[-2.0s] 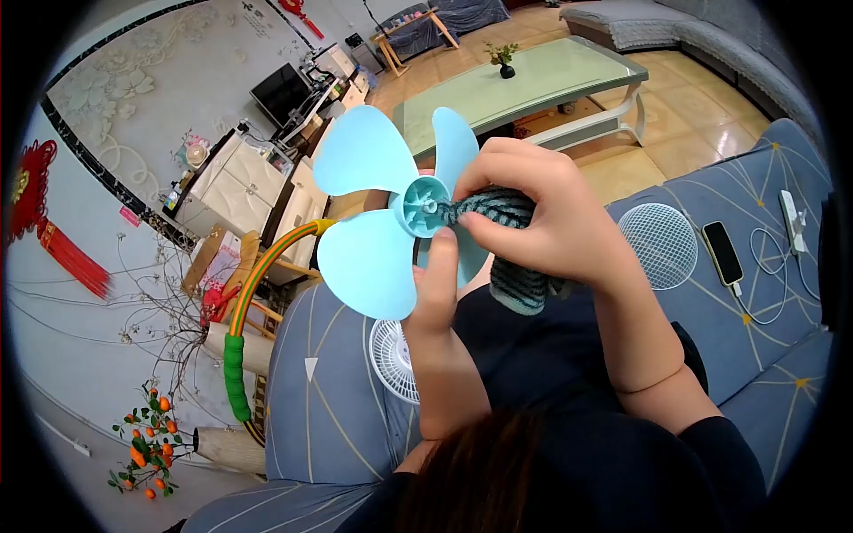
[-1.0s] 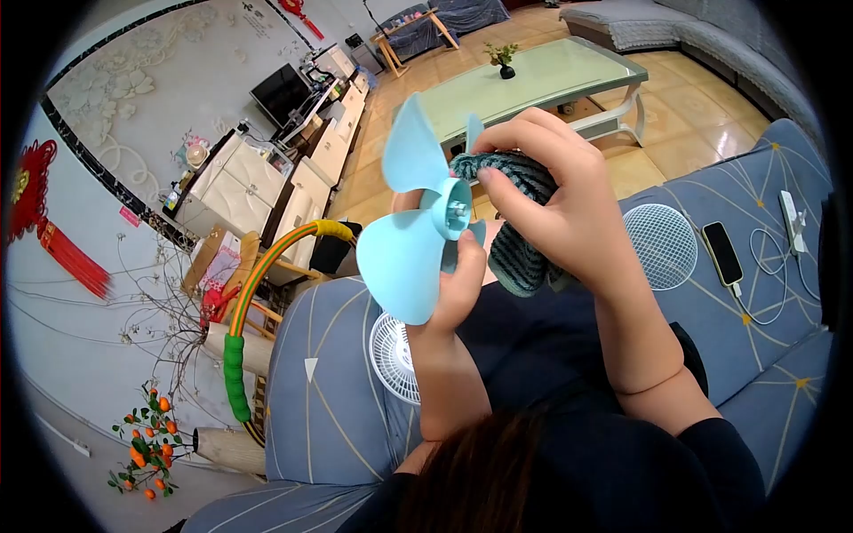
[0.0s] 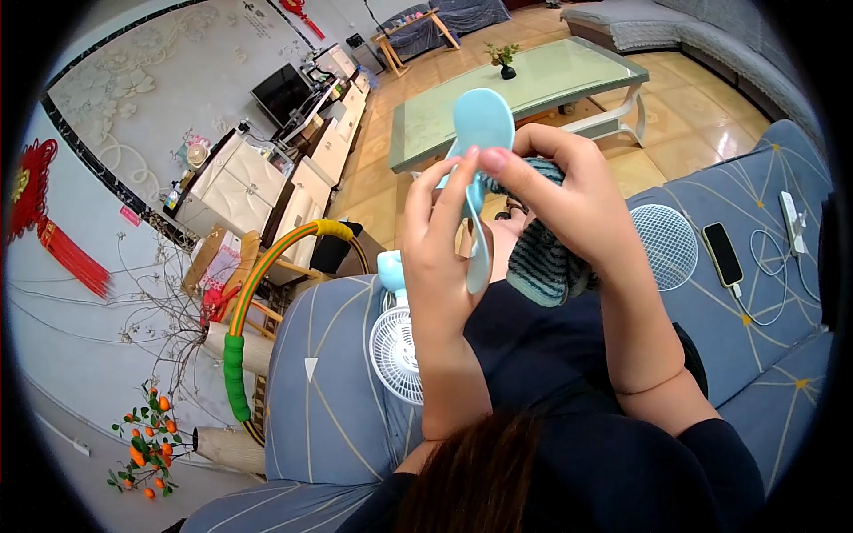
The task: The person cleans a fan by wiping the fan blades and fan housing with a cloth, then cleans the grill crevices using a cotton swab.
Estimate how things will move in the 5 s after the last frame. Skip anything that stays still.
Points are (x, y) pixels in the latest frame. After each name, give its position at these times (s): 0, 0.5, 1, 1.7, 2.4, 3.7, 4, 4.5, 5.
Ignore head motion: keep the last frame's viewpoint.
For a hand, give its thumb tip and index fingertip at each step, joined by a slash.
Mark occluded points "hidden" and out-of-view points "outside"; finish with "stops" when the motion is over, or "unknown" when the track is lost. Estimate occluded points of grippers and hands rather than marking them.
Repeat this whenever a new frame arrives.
light blue four-blade fan propeller: (473, 180) (486, 135) (483, 162) (430, 158) (427, 162) (415, 167) (411, 168) (389, 172) (394, 173)
teal and dark striped cloth: (544, 240) (568, 220) (570, 227) (558, 191) (515, 220) (503, 238) (534, 199) (533, 201) (527, 205)
left hand: (484, 216)/(476, 152) (456, 210)/(379, 156) (407, 210)/(429, 185) (394, 209)/(406, 194) (398, 215)/(406, 195) (380, 219)/(392, 199) (374, 228)/(386, 205) (357, 234)/(372, 207) (358, 231)/(371, 206)
right hand: (486, 161)/(502, 174) (560, 97)/(537, 107) (547, 103)/(526, 115) (552, 93)/(541, 100) (484, 182)/(485, 163) (464, 202)/(480, 187) (508, 157)/(518, 143) (507, 157)/(518, 145) (501, 159)/(514, 145)

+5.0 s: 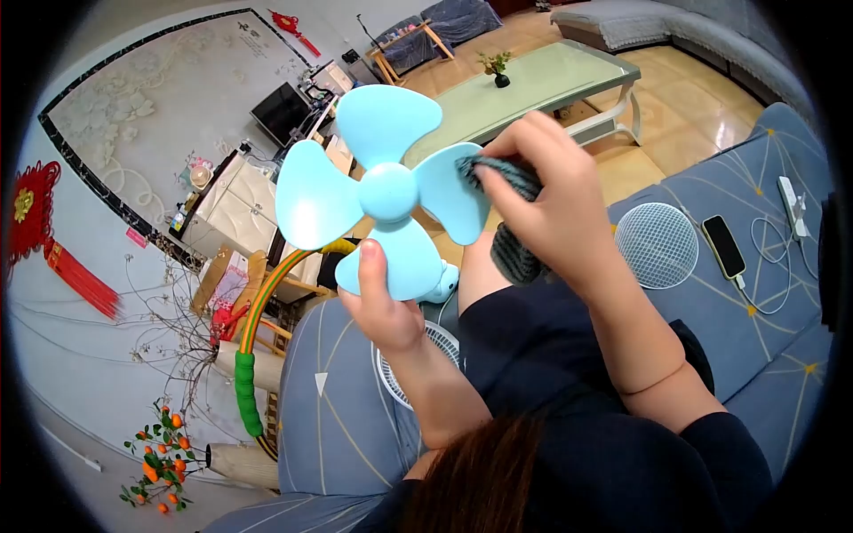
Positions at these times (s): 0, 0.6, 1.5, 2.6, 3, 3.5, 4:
light blue four-blade fan propeller: (388, 192) (349, 198) (429, 171) (418, 167) (406, 169) (380, 173) (395, 165)
teal and dark striped cloth: (514, 216) (503, 239) (494, 250) (499, 256) (506, 243) (505, 243) (493, 248)
left hand: (356, 249)/(368, 224) (328, 251)/(350, 231) (395, 235)/(431, 208) (390, 233)/(439, 201) (387, 235)/(443, 210) (382, 232)/(422, 211) (405, 218)/(410, 197)
right hand: (486, 173)/(498, 158) (466, 204)/(476, 186) (466, 219)/(474, 203) (463, 231)/(475, 215) (469, 213)/(485, 198) (468, 212)/(482, 193) (456, 218)/(472, 203)

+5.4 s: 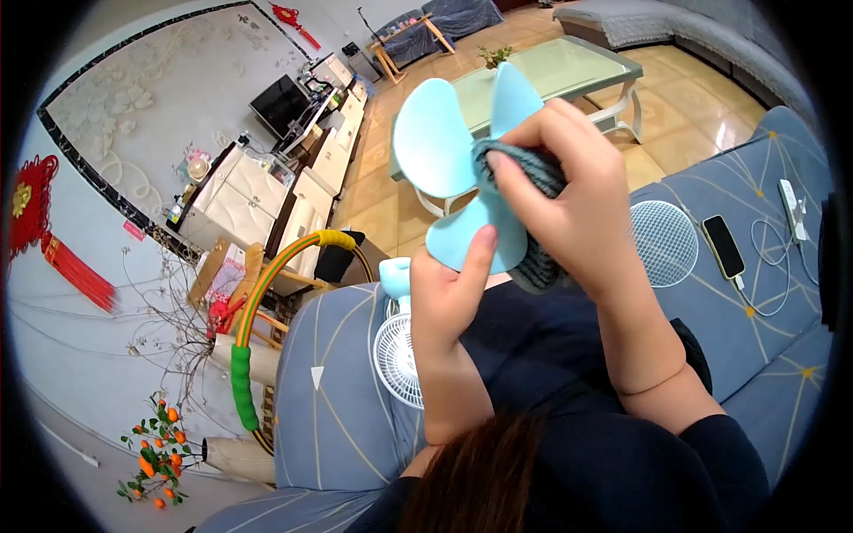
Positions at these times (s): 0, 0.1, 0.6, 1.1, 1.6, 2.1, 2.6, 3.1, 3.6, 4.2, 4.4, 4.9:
light blue four-blade fan propeller: (485, 169) (500, 167) (495, 169) (493, 174) (483, 191) (476, 203) (450, 173) (439, 181) (434, 201) (447, 204) (448, 206) (452, 210)
teal and dark striped cloth: (533, 211) (547, 202) (552, 206) (551, 207) (595, 185) (585, 208) (572, 201) (569, 208) (558, 209) (531, 215) (537, 206) (540, 203)
left hand: (490, 232)/(481, 211) (496, 232)/(499, 224) (481, 233)/(489, 213) (479, 236)/(473, 211) (445, 241)/(451, 225) (396, 242)/(425, 212) (446, 212)/(434, 176) (418, 202)/(435, 179) (417, 204)/(426, 189) (445, 211)/(423, 195) (446, 214)/(426, 198) (449, 217)/(423, 194)
right hand: (507, 160)/(522, 148) (520, 145)/(536, 138) (532, 136)/(546, 130) (529, 137)/(542, 127) (568, 111)/(574, 104) (536, 137)/(536, 133) (531, 132)/(539, 135) (525, 141)/(534, 142) (516, 146)/(523, 128) (493, 167)/(512, 158) (502, 154)/(522, 147) (505, 150)/(528, 144)

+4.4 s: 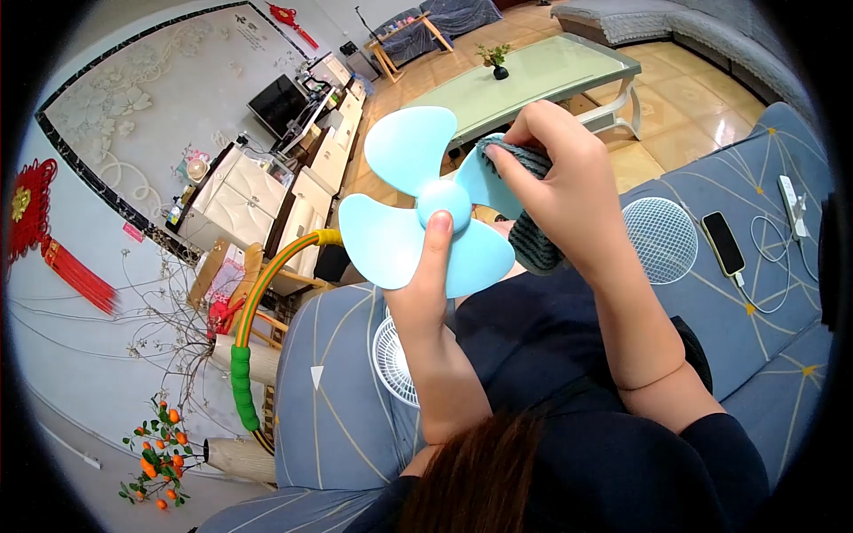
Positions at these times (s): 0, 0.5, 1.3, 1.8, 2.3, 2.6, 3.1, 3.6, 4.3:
light blue four-blade fan propeller: (444, 205) (448, 209) (426, 207) (421, 207) (416, 206) (409, 208) (389, 212) (400, 212) (390, 216)
teal and dark striped cloth: (533, 204) (536, 201) (508, 221) (507, 222) (516, 218) (518, 234) (536, 234) (525, 248) (558, 248)
left hand: (442, 213)/(422, 196) (445, 216)/(419, 193) (416, 218)/(395, 200) (405, 218)/(390, 200) (407, 216)/(391, 195) (393, 217)/(387, 197) (371, 222)/(370, 202) (386, 222)/(383, 200) (364, 225)/(378, 198)
right hand: (497, 152)/(517, 144) (500, 148)/(523, 142) (471, 178)/(494, 168) (469, 179)/(492, 170) (479, 171)/(501, 160) (468, 192)/(488, 179) (490, 188)/(505, 174) (472, 206)/(487, 192) (494, 214)/(509, 197)

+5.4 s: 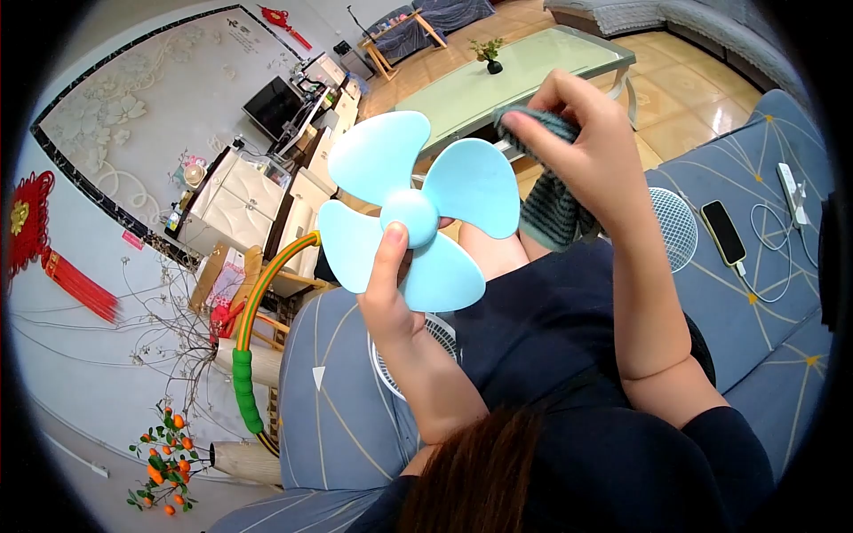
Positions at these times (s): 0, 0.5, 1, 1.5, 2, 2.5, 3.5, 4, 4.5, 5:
light blue four-blade fan propeller: (408, 219) (422, 215) (449, 215) (468, 225) (472, 226) (484, 234) (484, 229) (483, 230) (466, 145) (407, 175)
teal and dark striped cloth: (553, 183) (574, 178) (538, 210) (547, 201) (539, 227) (547, 211) (555, 214) (560, 223) (559, 199) (553, 240)
left hand: (395, 223)/(397, 192) (408, 221)/(401, 195) (442, 220)/(426, 205) (470, 232)/(438, 215) (472, 232)/(445, 216) (488, 244)/(454, 224) (488, 237)/(462, 216) (460, 230)/(467, 211) (380, 204)/(392, 183) (363, 217)/(404, 175)
right hand: (509, 121)/(538, 116) (530, 110)/(555, 106) (486, 168)/(512, 150) (500, 141)/(526, 133) (481, 182)/(503, 162) (493, 154)/(522, 143) (504, 141)/(519, 119) (501, 156)/(503, 126) (522, 127)/(529, 108) (489, 195)/(487, 175)

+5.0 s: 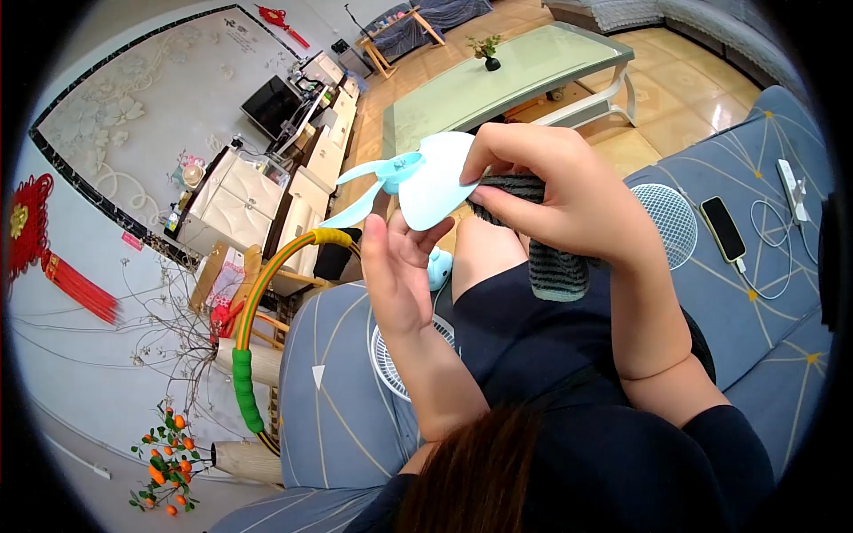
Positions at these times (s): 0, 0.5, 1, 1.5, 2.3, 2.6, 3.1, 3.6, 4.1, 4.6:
light blue four-blade fan propeller: (401, 173) (386, 181) (376, 195) (405, 195) (416, 204) (432, 205) (420, 208) (432, 204) (423, 210) (414, 208)
teal and dark striped cloth: (549, 237) (549, 255) (553, 265) (521, 230) (512, 246) (510, 234) (511, 267) (485, 218) (483, 239) (486, 259)
left hand: (358, 216)/(399, 173) (363, 213)/(377, 181) (365, 212)/(385, 185) (397, 205)/(388, 176) (399, 216)/(380, 183) (424, 213)/(403, 178) (403, 223)/(366, 201) (431, 217)/(407, 179) (416, 220)/(377, 188) (411, 222)/(363, 195)
right hand: (484, 192)/(482, 173) (481, 230)/(470, 210) (483, 249)/(471, 224) (466, 179)/(475, 163) (450, 203)/(463, 190) (458, 183)/(472, 177) (441, 211)/(462, 202) (442, 188)/(461, 168) (435, 192)/(460, 178) (432, 198)/(454, 183)

